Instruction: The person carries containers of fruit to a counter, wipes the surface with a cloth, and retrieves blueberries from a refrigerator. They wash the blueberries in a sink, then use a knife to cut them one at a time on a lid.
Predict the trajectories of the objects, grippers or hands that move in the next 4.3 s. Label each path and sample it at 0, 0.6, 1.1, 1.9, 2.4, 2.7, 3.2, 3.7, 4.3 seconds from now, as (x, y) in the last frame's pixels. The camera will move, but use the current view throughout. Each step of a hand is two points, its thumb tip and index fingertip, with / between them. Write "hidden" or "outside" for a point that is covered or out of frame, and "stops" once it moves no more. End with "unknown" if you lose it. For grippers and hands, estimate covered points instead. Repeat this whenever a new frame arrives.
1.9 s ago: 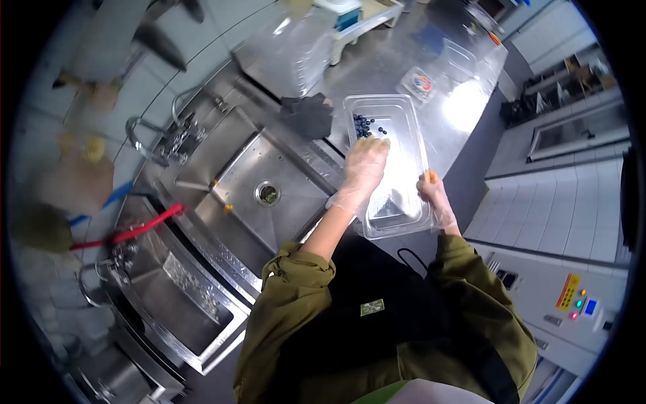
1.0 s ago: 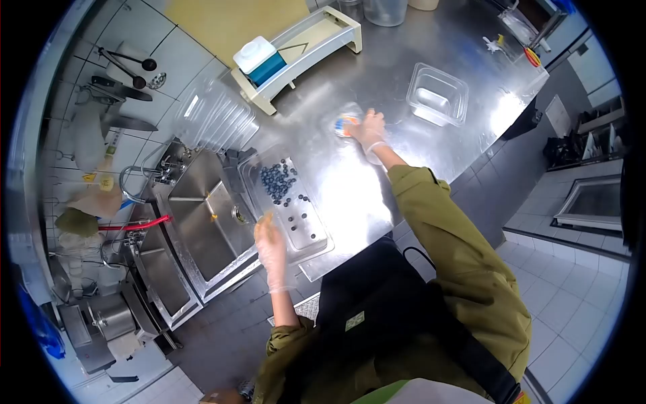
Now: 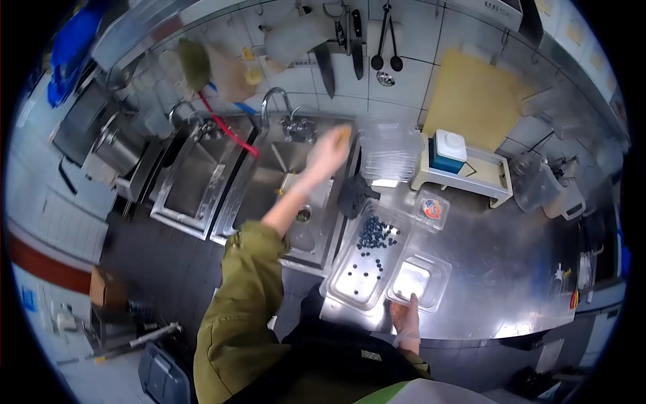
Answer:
black-handled kitchen knife: (357, 48) (371, 118) (382, 225) (428, 292) (436, 301) stops
left hand: (345, 137)/(346, 129) (365, 32)/(360, 33) (370, 241)/(390, 240) (390, 277)/(406, 250) (427, 262)/(405, 230) (428, 261)/(426, 229) (437, 233)/(430, 209) (429, 240)/(430, 234) (376, 217)/(388, 205)
right hand: (414, 295)/(401, 293) (394, 329)/(388, 323) (395, 271)/(374, 264) (438, 297)/(442, 293) (409, 308)/(412, 307) (407, 310)/(408, 309) (412, 298)/(404, 292) (382, 314)/(381, 314) (400, 281)/(388, 284)

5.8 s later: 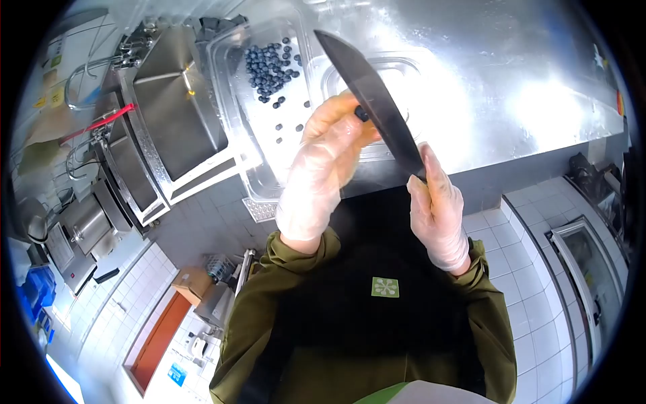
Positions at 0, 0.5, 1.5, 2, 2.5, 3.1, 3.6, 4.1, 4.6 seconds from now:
black-handled kitchen knife: (378, 111) (412, 107) (394, 120) (390, 116) (379, 98) (375, 92) (422, 91) (410, 92) (260, 116)
blueberry: (361, 113) (389, 113) (363, 115) (368, 128) (380, 124) (395, 113) (368, 108) stops
blueberry: hidden hidden hidden hidden hidden hidden hidden (291, 123) (270, 162)
left hand: (346, 120)/(364, 93) (384, 113)/(402, 95) (376, 120)/(366, 101) (377, 129)/(375, 119) (377, 128)/(380, 118) (396, 121)/(393, 109) (293, 123)/(289, 113) (288, 125)/(292, 113) (264, 168)/(263, 150)
right hand: (416, 182)/(425, 144) (425, 178)/(436, 143) (418, 201)/(416, 149) (422, 184)/(415, 136) (414, 172)/(406, 122) (419, 156)/(413, 122) (440, 163)/(448, 123) (424, 162)/(426, 135) (276, 165)/(281, 157)

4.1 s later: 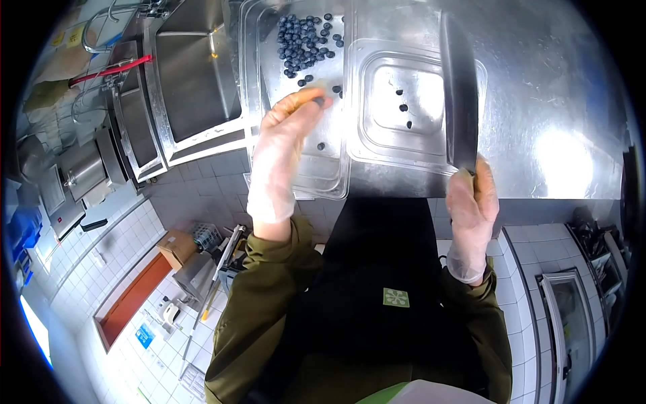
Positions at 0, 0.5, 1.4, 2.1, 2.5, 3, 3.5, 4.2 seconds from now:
black-handled kitchen knife: (461, 101) (313, 73) (135, 100) (219, 116) (377, 95) (403, 80) (418, 84) (422, 93)
blueberry: (319, 102) (290, 141) (147, 185) (190, 161) (373, 135) (440, 134) (447, 143) (423, 130)
left hand: (316, 104)/(322, 91) (281, 146)/(283, 124) (146, 189)/(144, 176) (181, 168)/(187, 144) (352, 137)/(377, 116) (426, 126)/(443, 110) (403, 110)/(428, 102) (407, 131)/(422, 107)
right hand: (455, 180)/(463, 152) (296, 145)/(304, 137) (156, 102)/(159, 85) (287, 205)/(232, 176) (418, 207)/(416, 166) (442, 176)/(454, 125) (450, 176)/(466, 127) (443, 191)/(459, 149)

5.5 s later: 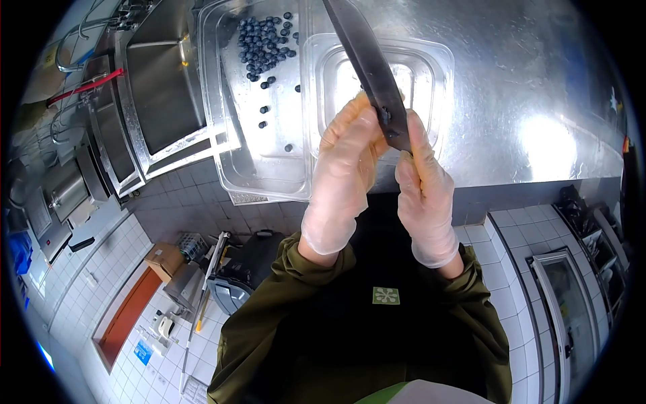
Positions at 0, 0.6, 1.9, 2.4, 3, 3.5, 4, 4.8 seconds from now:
black-handled kitchen knife: (373, 73) (383, 67) (382, 72) (367, 77) (361, 66) (379, 58) (379, 62) (355, 55)
blueberry: (384, 115) (372, 101) hidden hidden hidden hidden hidden hidden
blueberry: hidden hidden (301, 91) (355, 94) (369, 106) (393, 112) hidden hidden
left hand: (370, 108)/(392, 93) (378, 105)/(384, 84) (299, 103)/(301, 73) (336, 95)/(364, 76) (328, 92)/(370, 79) (353, 100)/(389, 85) (358, 99)/(372, 77) (374, 112)/(394, 112)
right hand: (407, 164)/(411, 115) (401, 150)/(435, 100) (405, 172)/(422, 114) (408, 173)/(414, 121) (401, 175)/(404, 117) (414, 171)/(426, 119) (408, 174)/(422, 112) (400, 157)/(403, 102)

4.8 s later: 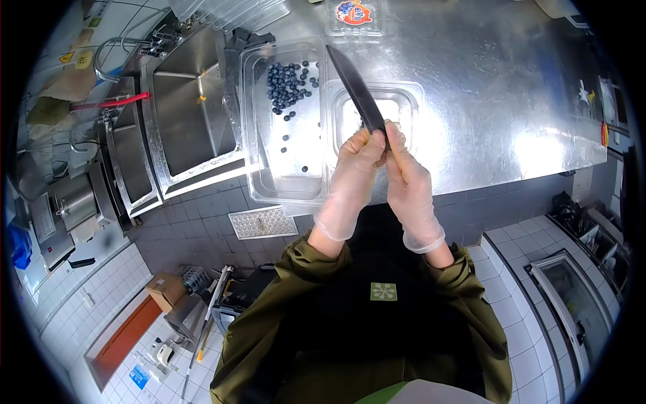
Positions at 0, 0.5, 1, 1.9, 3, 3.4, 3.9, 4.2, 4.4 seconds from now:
black-handled kitchen knife: (362, 96) (384, 95) (418, 97) (366, 111) (366, 101) (381, 98) (374, 98) (385, 96) (396, 93)
blueberry: hidden hidden hidden (358, 125) (367, 124) (373, 120) hidden hidden hidden
left hand: (375, 131)/(388, 132) (380, 128)/(384, 117) (345, 128)/(344, 113) (347, 129)/(356, 114) (360, 123)/(377, 119) (362, 120)/(375, 114) (367, 125)/(379, 116) stops
right hand: (393, 161)/(392, 123) (399, 156)/(405, 116) (426, 159)/(435, 121) (402, 181)/(402, 146) (392, 172)/(394, 130) (399, 171)/(410, 131) (400, 174)/(403, 136) (401, 162)/(412, 123) (402, 160)/(416, 122)

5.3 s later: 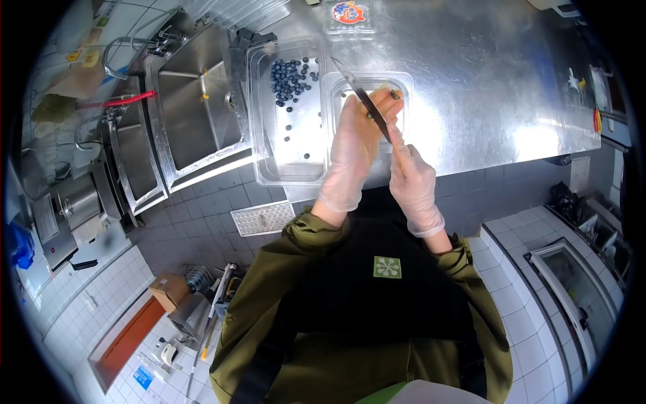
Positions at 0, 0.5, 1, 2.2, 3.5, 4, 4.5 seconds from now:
black-handled kitchen knife: (365, 101) (367, 99) (374, 97) (384, 94) (367, 100) (376, 96) (365, 90)
left hand: (350, 94)/(387, 93) (362, 100)/(390, 94) (367, 106)/(387, 92) (378, 119)/(377, 114) (358, 108)/(368, 98) (363, 105)/(377, 98) (366, 106)/(381, 104)
right hand: (399, 153)/(393, 122) (400, 154)/(395, 122) (397, 153)/(401, 119) (401, 144)/(404, 110) (401, 156)/(398, 127) (407, 157)/(404, 127) (392, 147)/(391, 113)

